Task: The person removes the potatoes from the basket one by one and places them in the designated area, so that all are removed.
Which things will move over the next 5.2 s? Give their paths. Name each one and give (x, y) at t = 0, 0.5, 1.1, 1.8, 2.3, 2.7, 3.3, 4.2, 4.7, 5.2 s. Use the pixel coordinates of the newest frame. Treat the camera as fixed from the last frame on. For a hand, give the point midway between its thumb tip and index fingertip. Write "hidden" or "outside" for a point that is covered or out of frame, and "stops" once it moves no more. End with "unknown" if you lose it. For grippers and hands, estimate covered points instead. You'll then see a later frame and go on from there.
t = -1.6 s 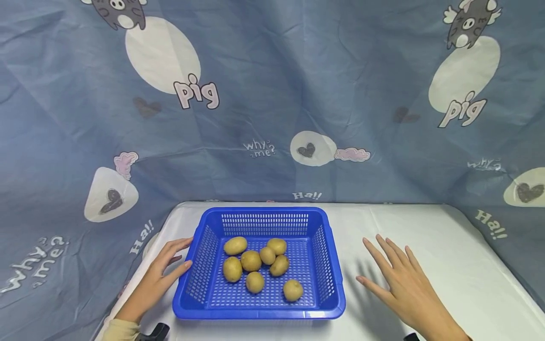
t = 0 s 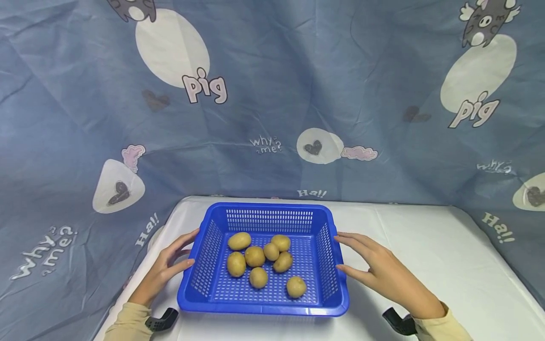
right hand: (331, 251) (311, 244) (286, 239) (255, 246) (240, 252) (231, 261) (226, 267) (228, 269) (227, 263) (227, 256)

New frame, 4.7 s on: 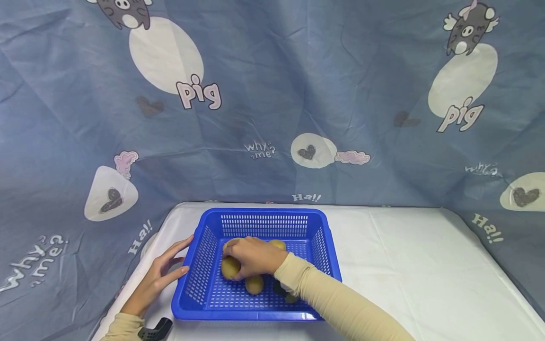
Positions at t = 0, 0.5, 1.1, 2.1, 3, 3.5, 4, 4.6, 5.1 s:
large oval yellow potato: (231, 268) (232, 260) (236, 253) (252, 233) (275, 227) (291, 224) (307, 225) (323, 229) (335, 232)
right hand: (222, 269) (222, 261) (227, 255) (244, 235) (268, 229) (286, 227) (301, 227) (318, 231) (331, 233)

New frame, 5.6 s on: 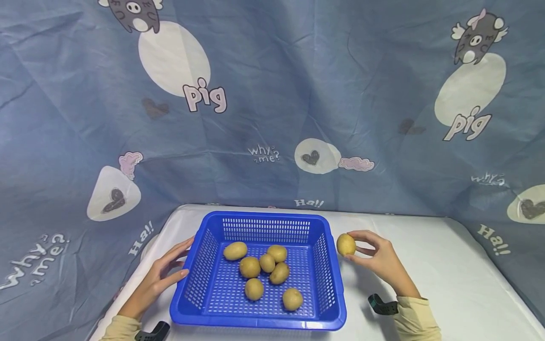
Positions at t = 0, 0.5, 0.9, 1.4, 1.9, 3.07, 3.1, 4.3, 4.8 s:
large oval yellow potato: (346, 245) (348, 252) (348, 254) (348, 257) stops
right hand: (341, 245) (342, 252) (342, 255) (342, 258) (341, 257) (341, 256) (342, 256) (344, 242) (333, 233)

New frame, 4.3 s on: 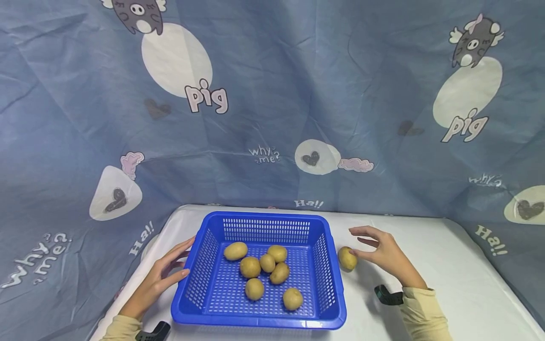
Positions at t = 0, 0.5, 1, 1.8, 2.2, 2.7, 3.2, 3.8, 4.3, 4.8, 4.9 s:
right hand: (343, 242) (333, 234) (315, 229) (282, 237) (267, 243) (250, 253) (244, 262) (238, 268) stops

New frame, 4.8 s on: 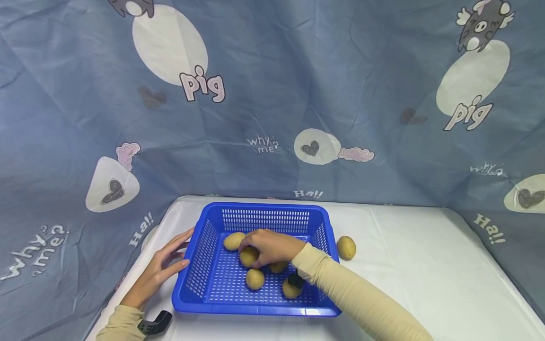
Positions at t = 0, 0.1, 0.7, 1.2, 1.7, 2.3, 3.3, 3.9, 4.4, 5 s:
round brownish-yellow potato: (250, 257) (250, 257) (250, 256) (249, 256) (248, 255) (249, 248) (253, 234) (259, 228) (266, 225) (280, 218)
right hand: (240, 260) (240, 259) (240, 260) (240, 260) (238, 258) (240, 250) (245, 236) (252, 230) (258, 227) (272, 219)

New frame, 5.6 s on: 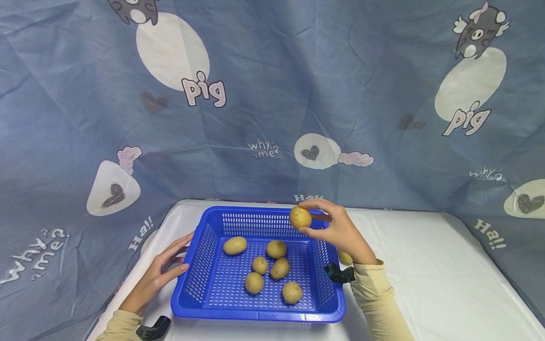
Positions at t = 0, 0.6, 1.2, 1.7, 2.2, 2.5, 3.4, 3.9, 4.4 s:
round brownish-yellow potato: (301, 218) (326, 218) (343, 227) (354, 232) (365, 241) (368, 244) (366, 249) stops
right hand: (294, 219) (320, 218) (338, 227) (349, 232) (359, 241) (362, 245) (359, 247) stops

